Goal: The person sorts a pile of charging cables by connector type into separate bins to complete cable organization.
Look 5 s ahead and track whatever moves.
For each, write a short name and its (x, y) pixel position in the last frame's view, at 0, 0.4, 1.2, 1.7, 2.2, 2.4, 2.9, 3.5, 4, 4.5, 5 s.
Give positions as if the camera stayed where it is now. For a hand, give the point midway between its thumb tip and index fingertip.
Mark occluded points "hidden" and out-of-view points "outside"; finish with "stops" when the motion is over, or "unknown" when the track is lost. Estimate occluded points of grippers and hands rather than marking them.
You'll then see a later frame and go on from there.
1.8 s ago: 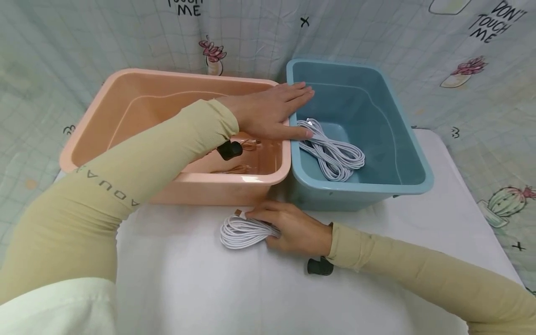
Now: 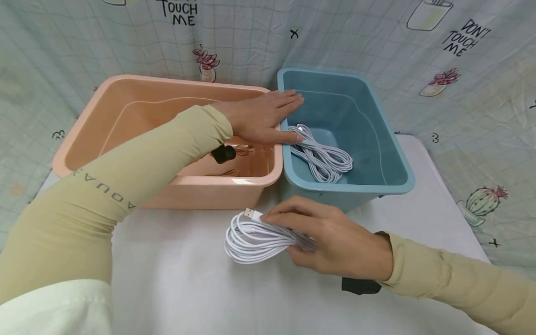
coiled white USB cable: (275, 238) (278, 237) (298, 203) (321, 157) (336, 135) (342, 123) (347, 105) (344, 99) (340, 97) (334, 100) (332, 109)
right hand: (276, 237) (280, 237) (303, 207) (324, 161) (338, 134) (342, 125) (347, 102) (340, 92) (335, 88) (328, 91) (327, 101)

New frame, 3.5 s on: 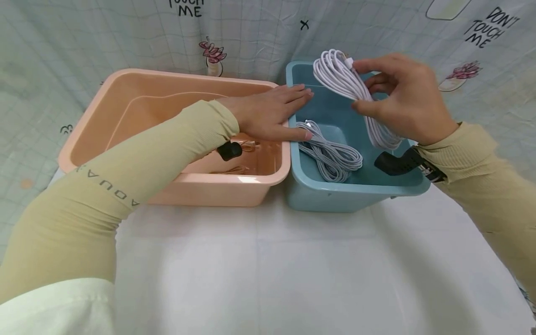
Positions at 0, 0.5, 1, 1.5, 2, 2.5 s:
coiled white USB cable: (358, 93) (353, 91) (346, 95) (344, 104) (342, 107) (332, 142)
right hand: (353, 86) (347, 82) (340, 86) (338, 96) (337, 98) (340, 93)

